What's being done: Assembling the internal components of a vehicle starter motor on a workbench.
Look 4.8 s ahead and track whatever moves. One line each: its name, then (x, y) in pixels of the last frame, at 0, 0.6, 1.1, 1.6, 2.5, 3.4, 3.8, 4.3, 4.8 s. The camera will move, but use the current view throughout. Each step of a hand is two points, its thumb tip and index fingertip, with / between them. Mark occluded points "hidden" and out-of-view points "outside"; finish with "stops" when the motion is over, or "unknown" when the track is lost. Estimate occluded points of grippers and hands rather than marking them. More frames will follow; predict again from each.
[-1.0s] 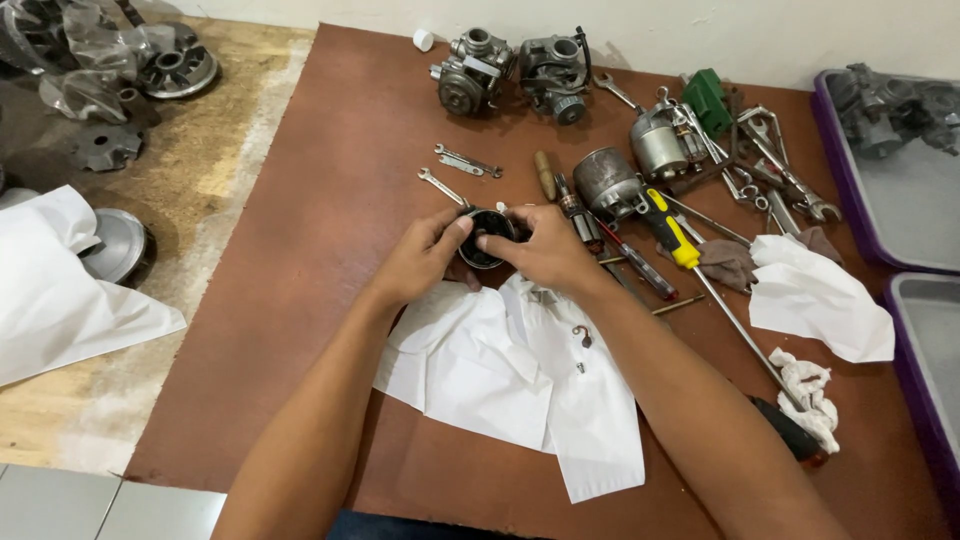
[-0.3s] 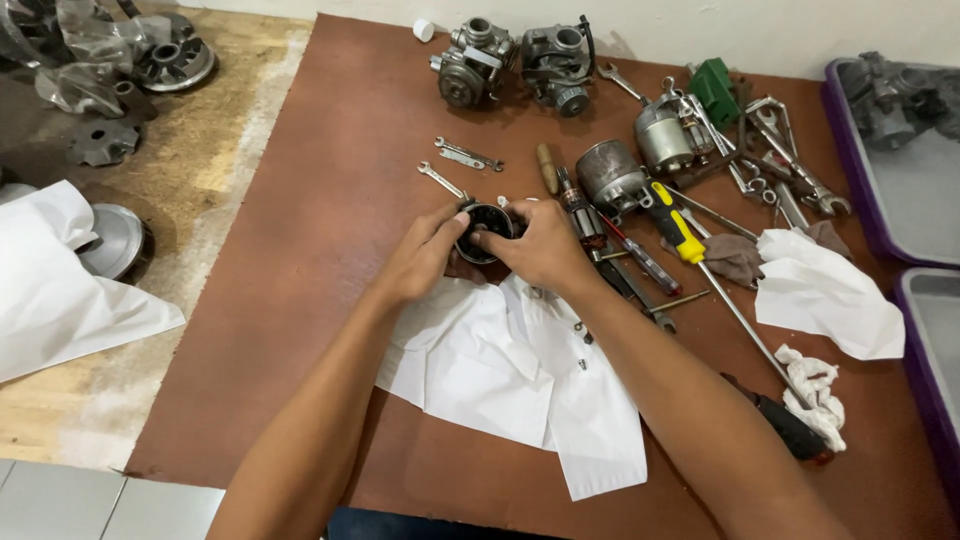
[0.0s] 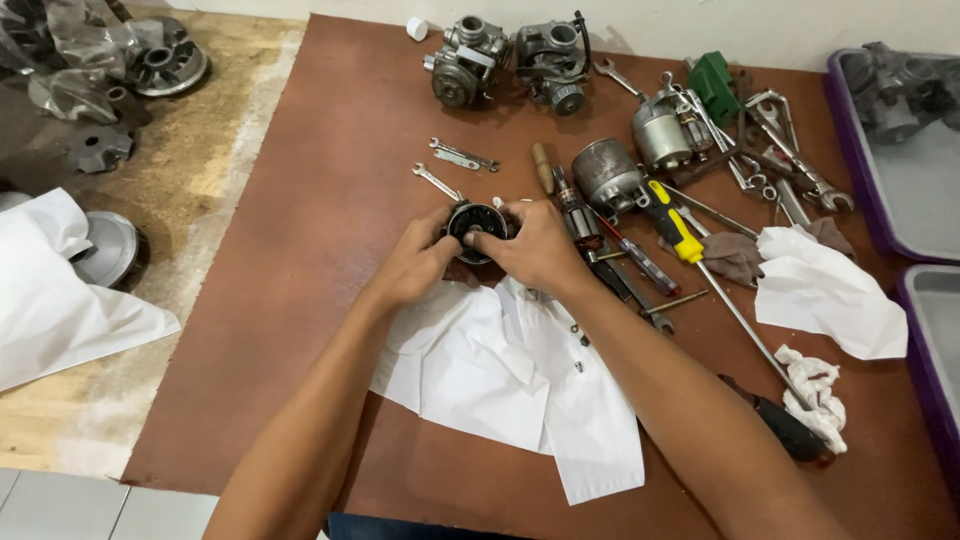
round black starter motor end cap: (477, 233) (476, 224) (478, 219) (477, 213) (473, 217) (470, 221) (474, 220) stops
left hand: (477, 248)/(484, 247) (474, 240)/(483, 233) (465, 232)/(471, 222) (461, 219)/(467, 221) (465, 225)/(460, 228) (469, 228)/(471, 231) (467, 208)/(464, 232) (463, 204)/(463, 229) (465, 205)/(473, 224)
right hand: (474, 240)/(488, 234) (472, 230)/(488, 231) (476, 221)/(490, 222) (476, 221)/(488, 223) (488, 216)/(485, 221) stops

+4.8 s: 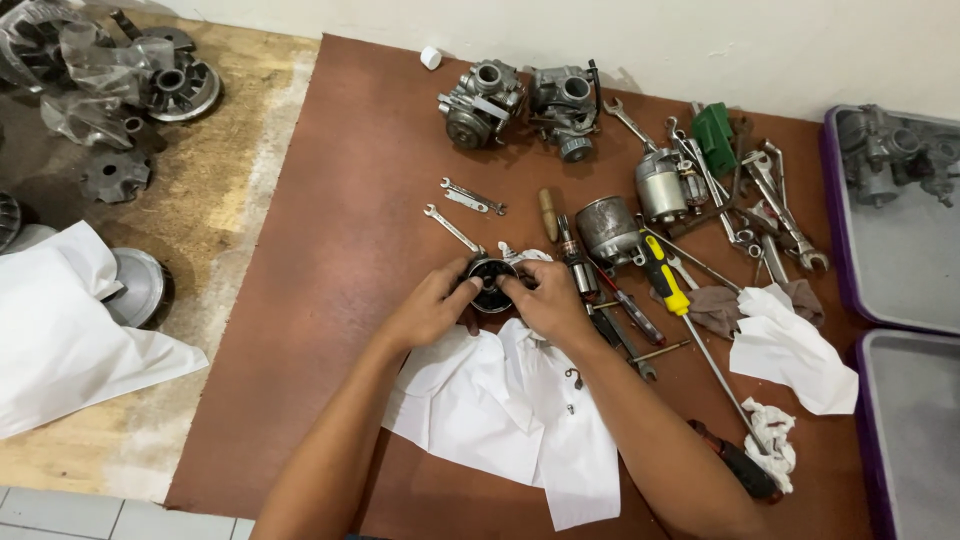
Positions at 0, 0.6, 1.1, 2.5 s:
starter motor armature: (579, 270) (579, 270) (579, 270) (536, 251)
right hand: (504, 283)/(498, 286) (503, 281)/(502, 294) (509, 271)/(505, 275) (526, 257)/(522, 231)

